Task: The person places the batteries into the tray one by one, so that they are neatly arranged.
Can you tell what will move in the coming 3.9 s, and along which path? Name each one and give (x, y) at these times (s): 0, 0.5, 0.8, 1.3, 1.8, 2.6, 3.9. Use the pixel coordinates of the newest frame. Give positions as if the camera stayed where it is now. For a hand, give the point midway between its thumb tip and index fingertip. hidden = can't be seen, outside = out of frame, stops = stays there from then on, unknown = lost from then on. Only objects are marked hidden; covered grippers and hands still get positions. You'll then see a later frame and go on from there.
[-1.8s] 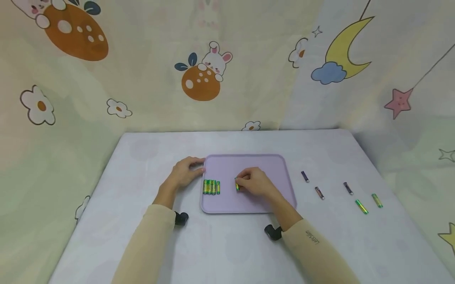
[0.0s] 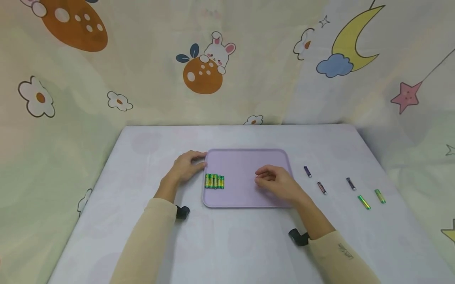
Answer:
green and yellow battery: (364, 202) (364, 202) (364, 202) hidden hidden hidden (339, 189)
right hand: (257, 179) (274, 179) (288, 180) (318, 176) (338, 182) (361, 190) (341, 185)

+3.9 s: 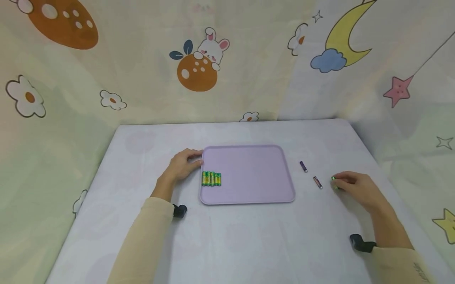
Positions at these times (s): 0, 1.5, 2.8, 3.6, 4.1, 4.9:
green and yellow battery: (334, 183) (251, 165) (222, 178) stops
right hand: (336, 180) (253, 163) (226, 175) (254, 175) (288, 173) (334, 175)

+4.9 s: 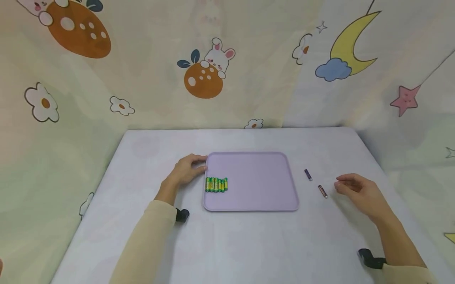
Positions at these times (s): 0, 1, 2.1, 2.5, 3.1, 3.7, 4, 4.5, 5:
green and yellow battery: (381, 199) (381, 199) (372, 197) (354, 186) (293, 174) (249, 180) (238, 182) (229, 184) (229, 184)
right hand: (339, 183) (395, 192) (378, 195) (353, 185) (296, 172) (251, 177) (239, 179) (237, 180) (255, 181)

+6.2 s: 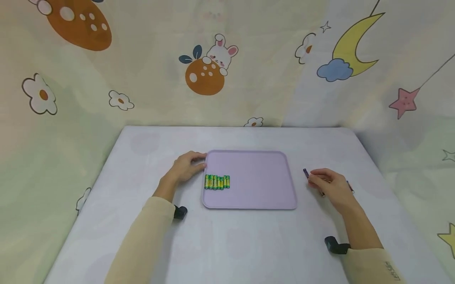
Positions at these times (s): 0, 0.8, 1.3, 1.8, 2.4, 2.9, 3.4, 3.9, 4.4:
dark purple battery: (350, 187) (350, 187) (350, 187) (348, 186) (318, 173) (274, 172) (245, 178) (235, 180) (233, 181)
right hand: (313, 175) (353, 177) (354, 182) (353, 184) (320, 170) (277, 169) (247, 176) (237, 178) (248, 178)

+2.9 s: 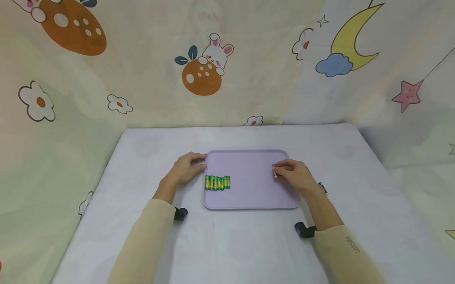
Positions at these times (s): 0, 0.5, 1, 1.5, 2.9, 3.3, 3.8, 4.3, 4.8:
dark purple battery: (274, 171) (245, 178) (235, 181) stops
purple and orange battery: (323, 189) (323, 189) (323, 189) (323, 189) (323, 189) (323, 189) (323, 189) (318, 187) (291, 181)
right hand: (277, 169) (246, 176) (236, 178) (248, 178) (315, 176) (326, 178) (325, 184) (319, 185) (293, 178)

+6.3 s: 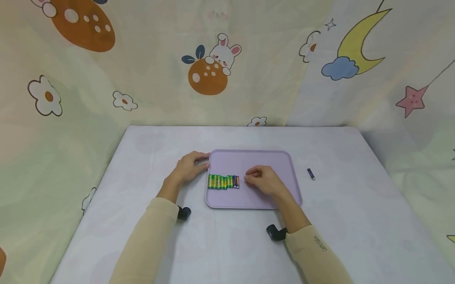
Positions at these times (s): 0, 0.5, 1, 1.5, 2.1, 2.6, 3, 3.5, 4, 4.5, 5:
dark purple battery: (311, 174) (311, 174) (311, 174) (311, 174) (311, 174) (311, 173) (306, 172) (288, 170) (266, 176) (249, 181) (241, 183)
right hand: (248, 178) (263, 176) (281, 172) (302, 170) (318, 166) (314, 171) (308, 171) (290, 168) (268, 173) (250, 177) (249, 176)

